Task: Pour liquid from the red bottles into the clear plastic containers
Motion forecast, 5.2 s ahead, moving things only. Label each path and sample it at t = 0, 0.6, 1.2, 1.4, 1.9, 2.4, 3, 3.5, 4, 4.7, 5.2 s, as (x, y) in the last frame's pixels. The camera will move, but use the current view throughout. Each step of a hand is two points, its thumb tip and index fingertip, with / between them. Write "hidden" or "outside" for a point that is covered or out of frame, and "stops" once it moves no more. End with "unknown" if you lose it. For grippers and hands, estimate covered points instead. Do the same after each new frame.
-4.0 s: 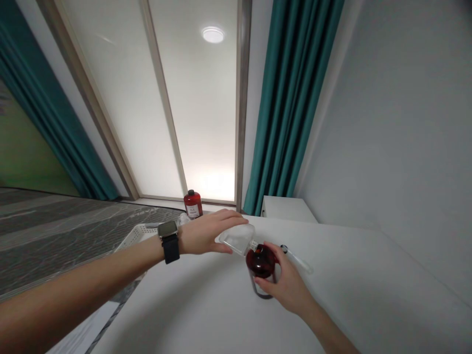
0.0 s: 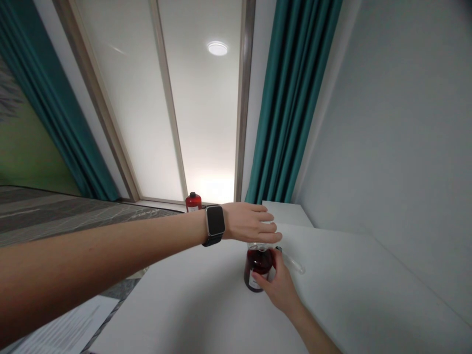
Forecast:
left hand: (269, 231)/(275, 238) (266, 235)/(272, 241) (267, 236)/(272, 242) (264, 234)/(272, 241) (271, 240)/(274, 245) (273, 243)/(277, 245) (269, 239)/(275, 246) (270, 241)/(274, 244) (273, 242)/(274, 246) (278, 246)/(275, 249) (277, 245)/(275, 250)

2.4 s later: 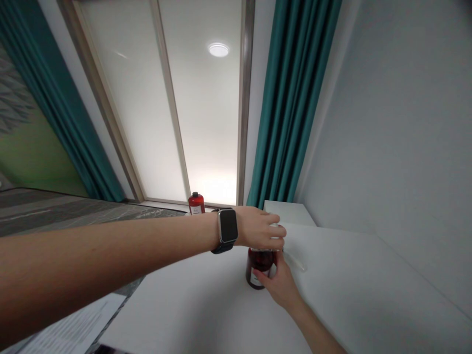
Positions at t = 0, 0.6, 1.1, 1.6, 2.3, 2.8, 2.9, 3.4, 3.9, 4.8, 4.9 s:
clear plastic bottle: (264, 246) (264, 247) (264, 246) hidden hidden hidden hidden (261, 241) (261, 240) (260, 239) (259, 237)
left hand: (273, 241)/(276, 243) (268, 237)/(275, 243) (270, 239)/(274, 242) (272, 240)/(274, 244) (277, 244)/(275, 247) (276, 243)/(275, 248) (275, 243)/(276, 248) (260, 230)/(274, 239) (271, 239)/(276, 245) (256, 227)/(273, 233) (252, 225)/(270, 230)

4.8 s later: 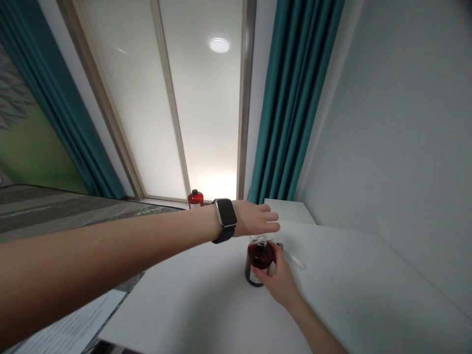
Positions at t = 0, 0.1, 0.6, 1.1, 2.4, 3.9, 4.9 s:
clear plastic bottle: (260, 237) (259, 235) (249, 228) (237, 233) (237, 238) stops
black bottle cap: (280, 246) (280, 246) (280, 246) (280, 246) (280, 246) (282, 237) (265, 245)
left hand: (256, 225)/(273, 231) (253, 223)/(271, 228) (239, 232)/(259, 221) (232, 245)/(241, 223) (233, 248)/(230, 230) (229, 253)/(228, 233) (257, 272)/(259, 240)
right hand: (256, 266)/(266, 243) (256, 267)/(266, 243) (256, 268)/(265, 243) (258, 268)/(265, 243) (278, 248)/(277, 235) (283, 234)/(284, 233) (267, 247)/(266, 241)

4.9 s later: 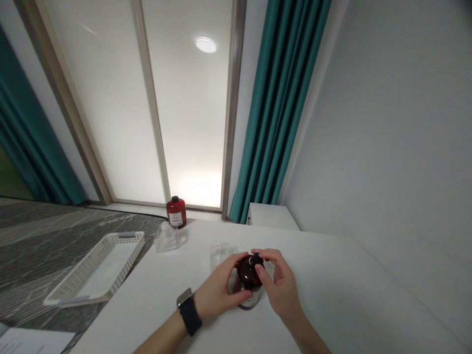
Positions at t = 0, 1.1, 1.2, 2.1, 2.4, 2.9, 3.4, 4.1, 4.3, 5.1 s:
left hand: (248, 295)/(250, 255) (250, 296)/(247, 257) (249, 296)/(246, 257) (256, 269)/(248, 263) (257, 268)/(253, 265) (256, 270)/(250, 260) (257, 269)/(246, 262) (258, 274)/(249, 262) (258, 277)/(251, 265) (227, 259)/(225, 268)
right hand: (259, 265)/(259, 258) (261, 271)/(257, 261) (264, 268)/(260, 257) (252, 297)/(252, 259) (250, 295)/(251, 259) (249, 295)/(251, 260) (248, 295)/(251, 260) (247, 296)/(250, 260) (247, 296)/(250, 261) (245, 285)/(260, 245)

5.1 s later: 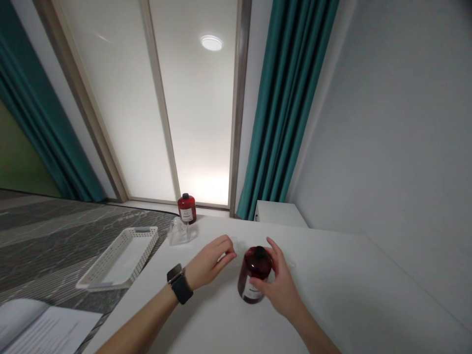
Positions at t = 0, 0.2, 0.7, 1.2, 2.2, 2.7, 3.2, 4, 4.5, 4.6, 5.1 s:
clear plastic bottle: (239, 249) (239, 249) (239, 249) (239, 249) (239, 249) (239, 249) (239, 249) (235, 251) (242, 256) stops
red bottle with white label: (254, 275) (256, 267) (230, 211) (203, 215) (201, 212) stops
black bottle cap: (260, 252) (266, 238) (234, 190) (203, 200) (202, 198) stops
white pump top with tube: (291, 264) (291, 264) (291, 264) (291, 264) (291, 264) (291, 264) (291, 264) (288, 260) (292, 258) (288, 256) (258, 252)
left hand: (235, 252)/(234, 260) (229, 249)/(232, 256) (203, 245)/(209, 249) (205, 249)/(212, 249) (206, 251)/(212, 251) (207, 252)/(213, 254) (215, 264)/(221, 243) (226, 257)/(227, 242) (233, 264)/(233, 242) (231, 266)/(231, 241) (233, 272)/(235, 244)
right hand: (252, 277)/(267, 240) (256, 264)/(272, 229) (226, 208)/(238, 186) (199, 215)/(202, 197) (198, 211)/(201, 194) (214, 217)/(215, 204) (260, 246)/(257, 239) (289, 264)/(285, 256) (289, 259)/(289, 255) (288, 257)/(287, 253) (262, 255)/(258, 248)

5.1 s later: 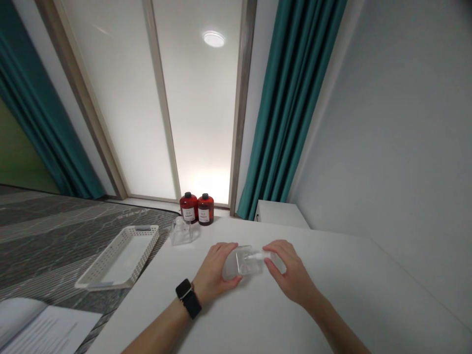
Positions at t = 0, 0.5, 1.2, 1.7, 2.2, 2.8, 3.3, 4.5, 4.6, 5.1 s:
clear plastic bottle: (248, 261) (249, 272) (249, 271) (252, 273) (252, 274) (251, 275) (252, 275) (254, 281) stops
white pump top with tube: (267, 256) (259, 263) (254, 263) (255, 265) (255, 266) (255, 266) (254, 266) (256, 266) (255, 264) (257, 268)
left hand: (237, 274)/(240, 246) (246, 286)/(245, 253) (245, 286)/(245, 253) (245, 291)/(249, 259) stops
right hand: (267, 258)/(263, 251) (259, 268)/(261, 254) (255, 276)/(262, 247) (254, 280)/(261, 248) (254, 281)/(262, 244) (263, 285)/(261, 247) (261, 287)/(259, 247) (258, 274)/(261, 242) (262, 274)/(262, 241) (258, 277)/(258, 246)

